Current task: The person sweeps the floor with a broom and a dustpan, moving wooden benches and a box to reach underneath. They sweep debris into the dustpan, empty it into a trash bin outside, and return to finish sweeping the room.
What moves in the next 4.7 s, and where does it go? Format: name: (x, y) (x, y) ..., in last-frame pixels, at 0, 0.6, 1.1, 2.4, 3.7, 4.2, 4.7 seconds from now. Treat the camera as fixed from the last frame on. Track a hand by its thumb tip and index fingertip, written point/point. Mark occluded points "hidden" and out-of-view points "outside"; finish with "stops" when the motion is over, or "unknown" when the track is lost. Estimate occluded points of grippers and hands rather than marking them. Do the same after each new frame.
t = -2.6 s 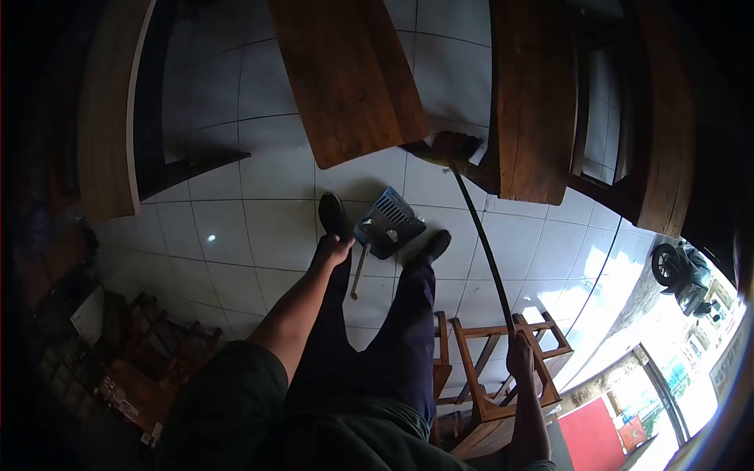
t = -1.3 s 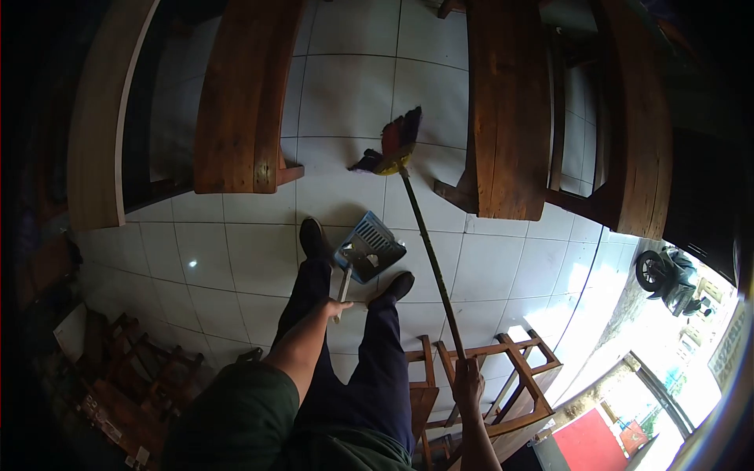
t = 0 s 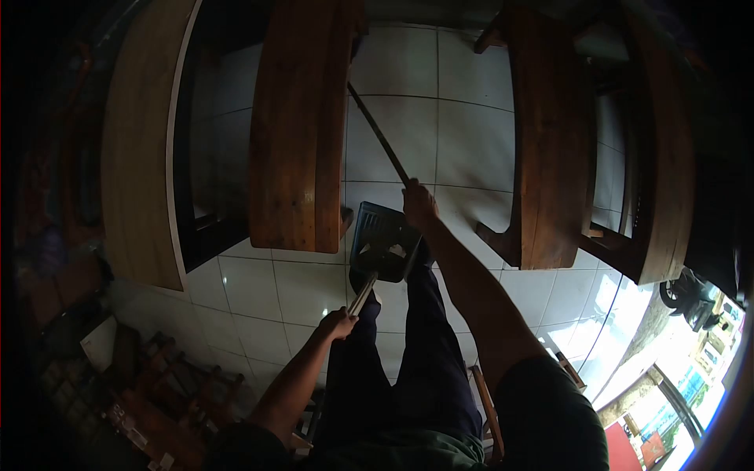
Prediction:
broom with purple and red bristles: (375, 127) (469, 254) (459, 81) (439, 312) (463, 262) (474, 268) (417, 310)
long-handled gray-blue dustpan: (383, 245) (397, 263) (386, 245) (370, 283) (390, 317) (419, 353) (424, 382)
left hand: (358, 318)/(346, 320) (367, 327)/(357, 335) (352, 328)/(340, 330) (309, 338)/(298, 335) (379, 383)/(375, 388) (423, 415)/(422, 419) (448, 421)/(453, 424)
right hand: (404, 189)/(412, 186) (510, 353)/(512, 357) (478, 141)/(476, 145) (435, 398)/(433, 403) (512, 336)/(513, 335) (532, 326)/(533, 321) (492, 330)/(494, 319)

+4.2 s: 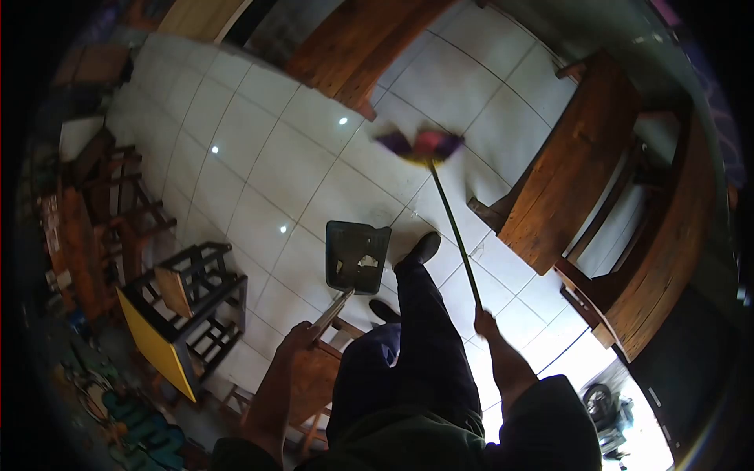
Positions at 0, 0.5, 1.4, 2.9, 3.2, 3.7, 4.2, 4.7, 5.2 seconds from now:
broom with purple and red bristles: (451, 221) (381, 211) (393, 244) (347, 282) (466, 297) (394, 249) (448, 270) (483, 323) (503, 316)
long-handled gray-blue dustpan: (355, 259) (335, 306) (377, 309) (425, 364) (428, 354) (423, 346) (424, 358) (441, 381) (454, 377)
left hand: (318, 327)/(314, 333) (337, 361)/(339, 369) (387, 375)/(389, 380) (457, 399)/(462, 402) (458, 392)/(464, 397) (451, 396)/(451, 398) (450, 402)/(451, 404) (453, 415)/(457, 419) (456, 412)/(456, 416)
right hand: (474, 313)/(477, 310) (440, 277)/(446, 270) (470, 292)/(477, 292) (409, 291)/(412, 279) (538, 337)/(544, 330) (463, 277)/(463, 265) (510, 309)/(504, 295) (525, 354)/(525, 345) (544, 357)/(542, 344)

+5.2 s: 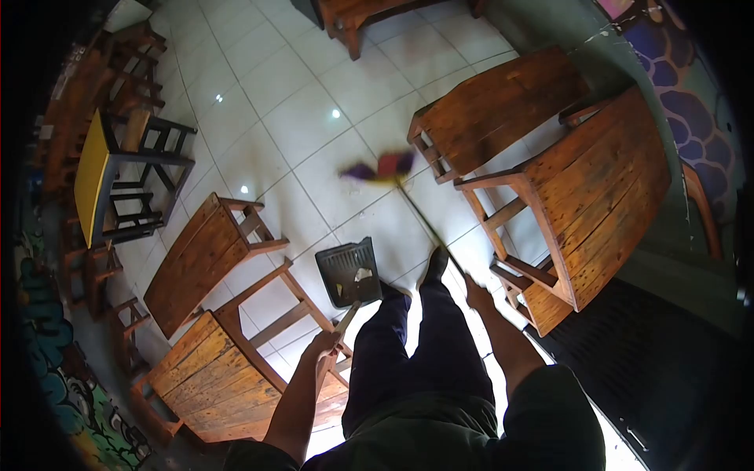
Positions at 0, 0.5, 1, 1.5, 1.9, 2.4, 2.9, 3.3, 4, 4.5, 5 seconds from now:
broom with purple and red bristles: (422, 217) (426, 228) (346, 218) (418, 294) (354, 286) (408, 284) (378, 197) (429, 301) (451, 260) (441, 271) (332, 254)
long-handled gray-blue dustpan: (349, 274) (366, 280) (398, 324) (391, 362) (380, 368) (392, 360) (385, 324) (385, 359) (397, 359) (405, 328) (399, 351)
left hand: (339, 331)/(339, 344) (371, 343)/(370, 349) (414, 381)/(415, 386) (418, 400)/(422, 406) (412, 410)/(413, 414) (417, 389)/(426, 396) (405, 394)/(405, 397) (400, 399)/(402, 407) (406, 405)/(406, 415) (423, 394)/(416, 394) (422, 407)/(419, 412)
right hand: (470, 291)/(467, 272) (484, 288)/(480, 275) (405, 244)/(398, 232) (485, 319)/(479, 308) (406, 309)/(400, 298) (495, 303)/(485, 294) (425, 235)/(420, 222) (493, 341)/(489, 329) (496, 307)/(494, 294) (502, 313)/(499, 301) (384, 280)/(377, 267)

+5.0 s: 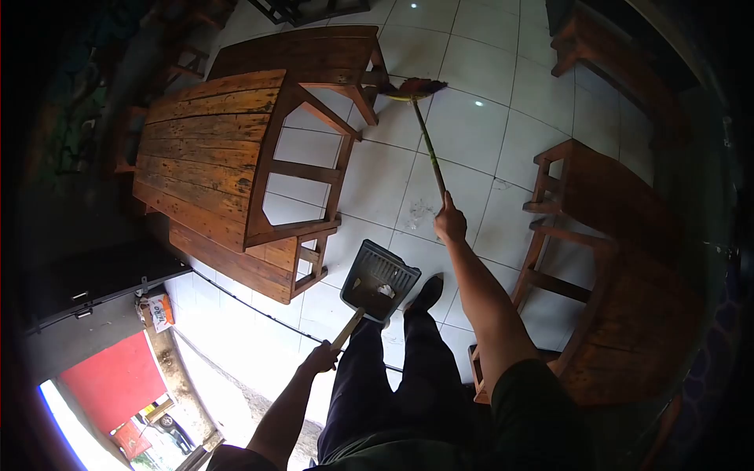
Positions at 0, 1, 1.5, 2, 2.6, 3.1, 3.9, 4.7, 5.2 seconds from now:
broom with purple and red bristles: (429, 144) (451, 140) (426, 266) (486, 270) (423, 309) (388, 261) (411, 303) (362, 391) (358, 391)
long-handled gray-blue dustpan: (378, 283) (377, 227) (348, 235) (357, 259) (345, 304) (327, 321) (320, 374) (318, 384) (320, 394)
left hand: (340, 352)/(331, 353) (322, 290)/(316, 292) (303, 282)/(304, 277) (308, 307)/(305, 313) (301, 343)/(296, 347) (291, 365)/(288, 366) (303, 406)/(300, 410) (297, 414)/(294, 408) (311, 412)/(310, 409)
right hand: (442, 207)/(448, 193) (457, 204)/(464, 193) (430, 358)/(436, 348) (462, 333)/(469, 326) (407, 389)/(415, 380) (400, 328)/(405, 310) (411, 348)/(416, 343) (367, 438)/(374, 433) (363, 422)/(367, 420)

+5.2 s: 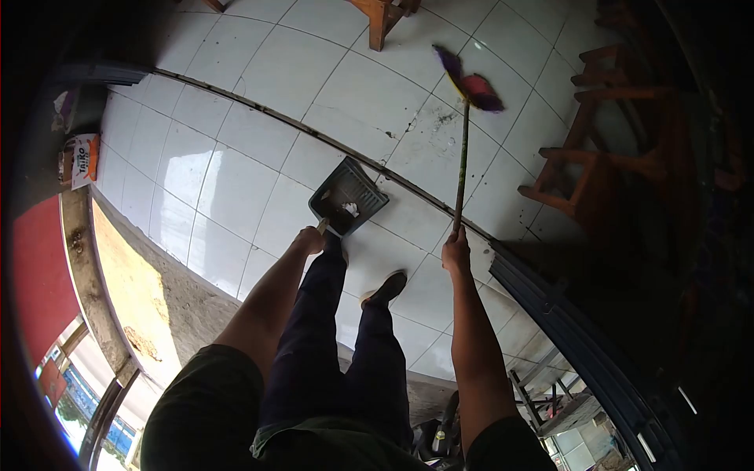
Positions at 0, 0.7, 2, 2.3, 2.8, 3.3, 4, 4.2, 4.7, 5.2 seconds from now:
broom with purple and red bristles: (464, 153) (385, 298) (413, 311) (397, 325) (390, 336) (406, 323) (407, 336) (367, 335) (380, 351) (373, 353)
long-handled gray-blue dustpan: (346, 198) (358, 200) (317, 250) (316, 248) (322, 270) (325, 294) (322, 273) (330, 275) (319, 267) (311, 264)
left hand: (319, 241)/(313, 238) (330, 241)/(326, 243) (269, 300)/(263, 299) (256, 289)/(247, 282) (265, 302)/(256, 291) (265, 326)/(256, 320) (274, 289)/(270, 280) (285, 287)/(283, 280) (272, 277)/(272, 270) (262, 279)/(261, 272)
right hand: (454, 231)/(454, 230) (433, 396)/(433, 388) (403, 383)/(404, 380) (374, 399)/(373, 393) (369, 403)/(369, 399) (371, 369)/(369, 366) (368, 381)/(366, 378) (336, 394)/(334, 392) (340, 412)/(345, 407) (337, 415)/(348, 409)

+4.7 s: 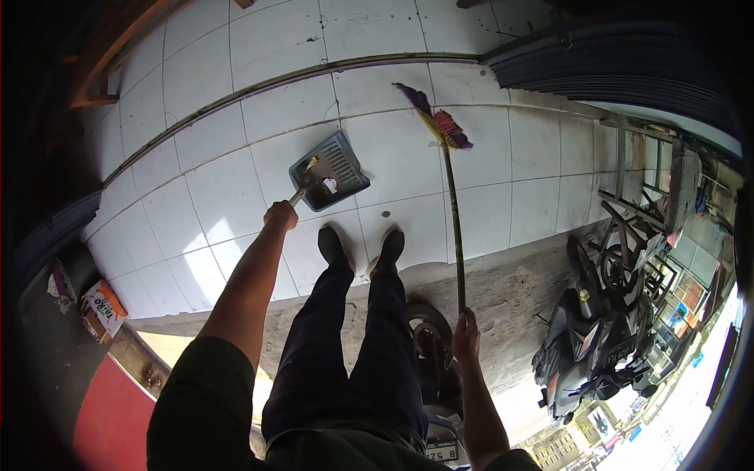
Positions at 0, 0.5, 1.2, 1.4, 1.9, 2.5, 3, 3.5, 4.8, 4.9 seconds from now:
broom with purple and red bristles: (454, 206) (450, 219) (429, 207) (396, 237) (425, 206) (310, 204) (105, 297) (105, 325) (76, 302) (73, 301)
long-handled gray-blue dustpan: (328, 173) (320, 178) (314, 175) (313, 174) (304, 181) (200, 312) (171, 412) (146, 423) (78, 384) (75, 379)
left hand: (289, 217)/(286, 212) (283, 229)/(278, 226) (278, 227)/(274, 221) (278, 226)/(274, 221) (272, 236)/(267, 231) (223, 358)/(213, 353) (172, 421)/(174, 421) (135, 422)/(140, 423) (79, 395)/(83, 395) (75, 390)/(79, 389)
right hand: (463, 315)/(466, 307) (464, 325)/(472, 309) (446, 314)/(451, 302) (438, 338)/(443, 322) (468, 345)/(468, 329) (480, 312)/(466, 290) (197, 349)/(192, 311) (136, 358)/(137, 336) (69, 300)/(71, 292) (66, 298)/(68, 291)

